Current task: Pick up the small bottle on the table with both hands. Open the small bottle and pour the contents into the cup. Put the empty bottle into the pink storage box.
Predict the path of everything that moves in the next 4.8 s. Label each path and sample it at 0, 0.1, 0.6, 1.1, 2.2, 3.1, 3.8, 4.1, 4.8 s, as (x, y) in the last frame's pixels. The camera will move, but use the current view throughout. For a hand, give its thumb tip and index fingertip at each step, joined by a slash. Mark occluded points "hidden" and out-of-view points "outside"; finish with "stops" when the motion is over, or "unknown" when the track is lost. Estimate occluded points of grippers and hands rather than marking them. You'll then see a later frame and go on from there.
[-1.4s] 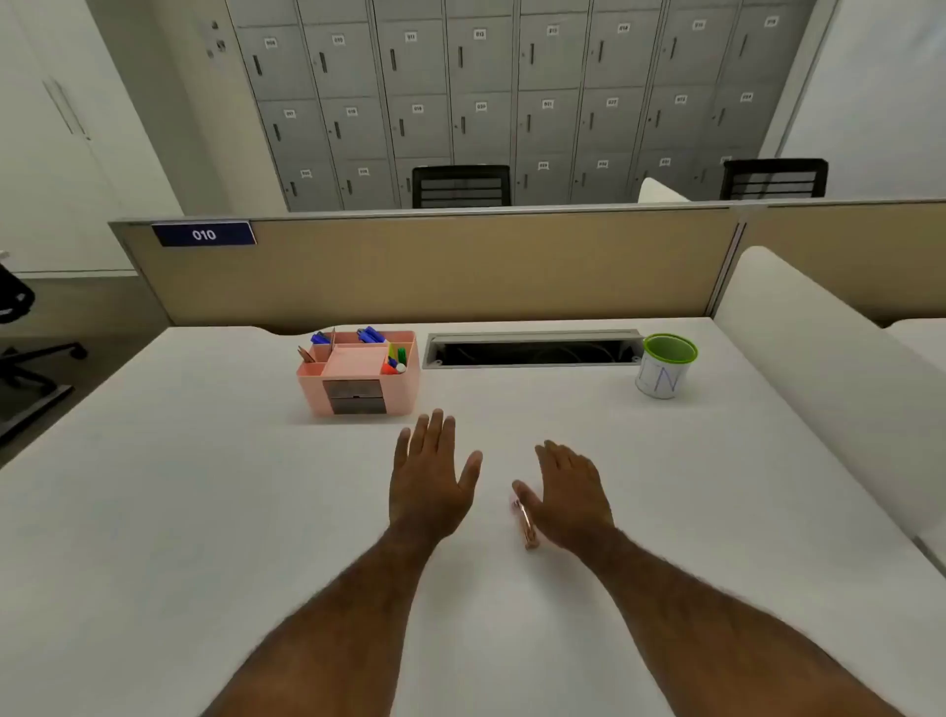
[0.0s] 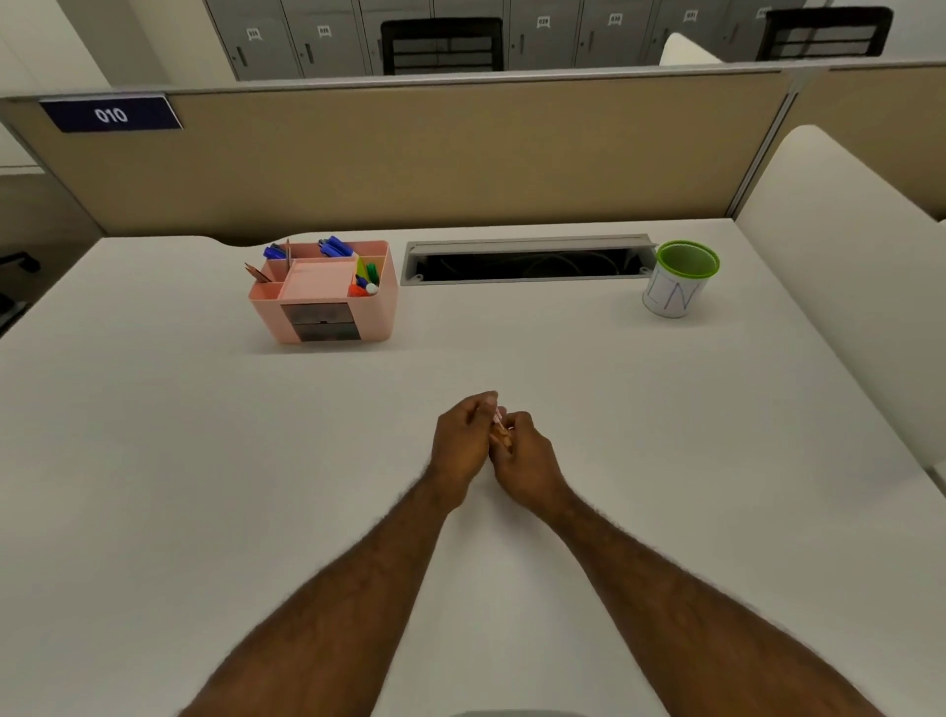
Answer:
small clear pinkish bottle: (500, 426) (499, 425) (488, 403) (482, 390) (675, 238) (696, 255) (682, 189) (573, 262) (469, 381)
left hand: (489, 402)/(499, 393) (493, 401)/(497, 393) (482, 372)/(485, 369) (472, 353)/(477, 351) (438, 356)/(442, 357) (438, 358)/(442, 359) (440, 356)/(443, 358) (442, 356)/(446, 358) (450, 358)/(455, 357)
right hand: (487, 432)/(496, 429) (488, 424)/(488, 424) (479, 404)/(483, 408) (475, 392)/(483, 398) (677, 238)/(678, 248) (707, 265)/(708, 244) (678, 195)/(685, 200) (574, 267)/(566, 266) (471, 388)/(481, 388)

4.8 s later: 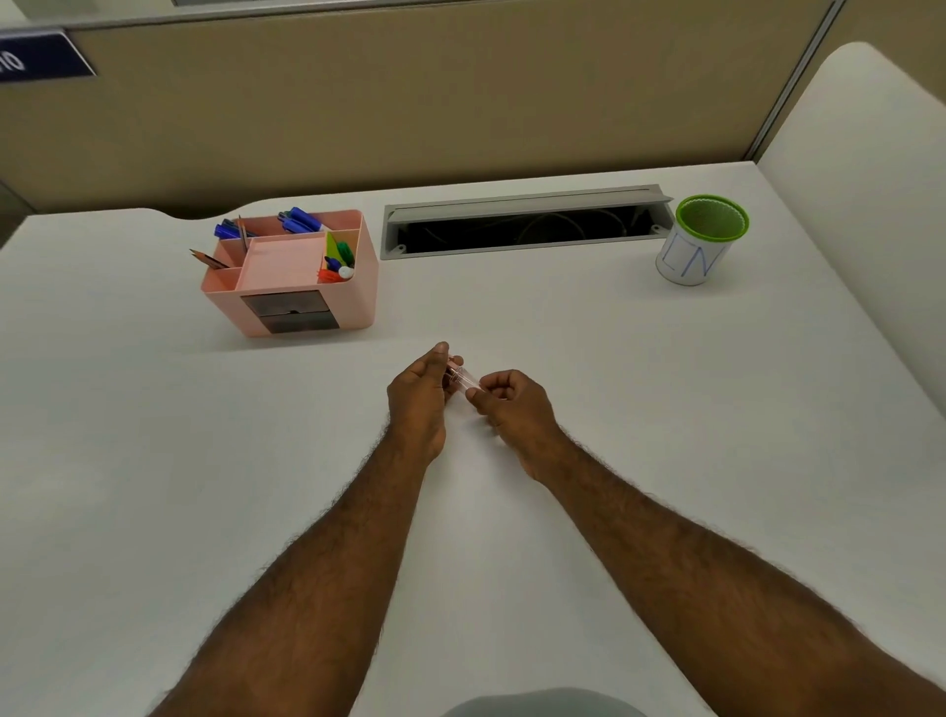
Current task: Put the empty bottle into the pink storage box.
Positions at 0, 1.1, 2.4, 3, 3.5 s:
small clear pinkish bottle: (466, 378) (464, 365) (298, 216) (275, 251) (274, 251)
left hand: (443, 351)/(448, 349) (442, 338)/(446, 333) (278, 295)/(247, 279) (275, 304)/(246, 283) (277, 307)/(247, 282)
right hand: (469, 387)/(480, 385) (452, 369)/(469, 366) (306, 218)/(307, 204) (294, 254)/(296, 231) (278, 248)/(297, 215)

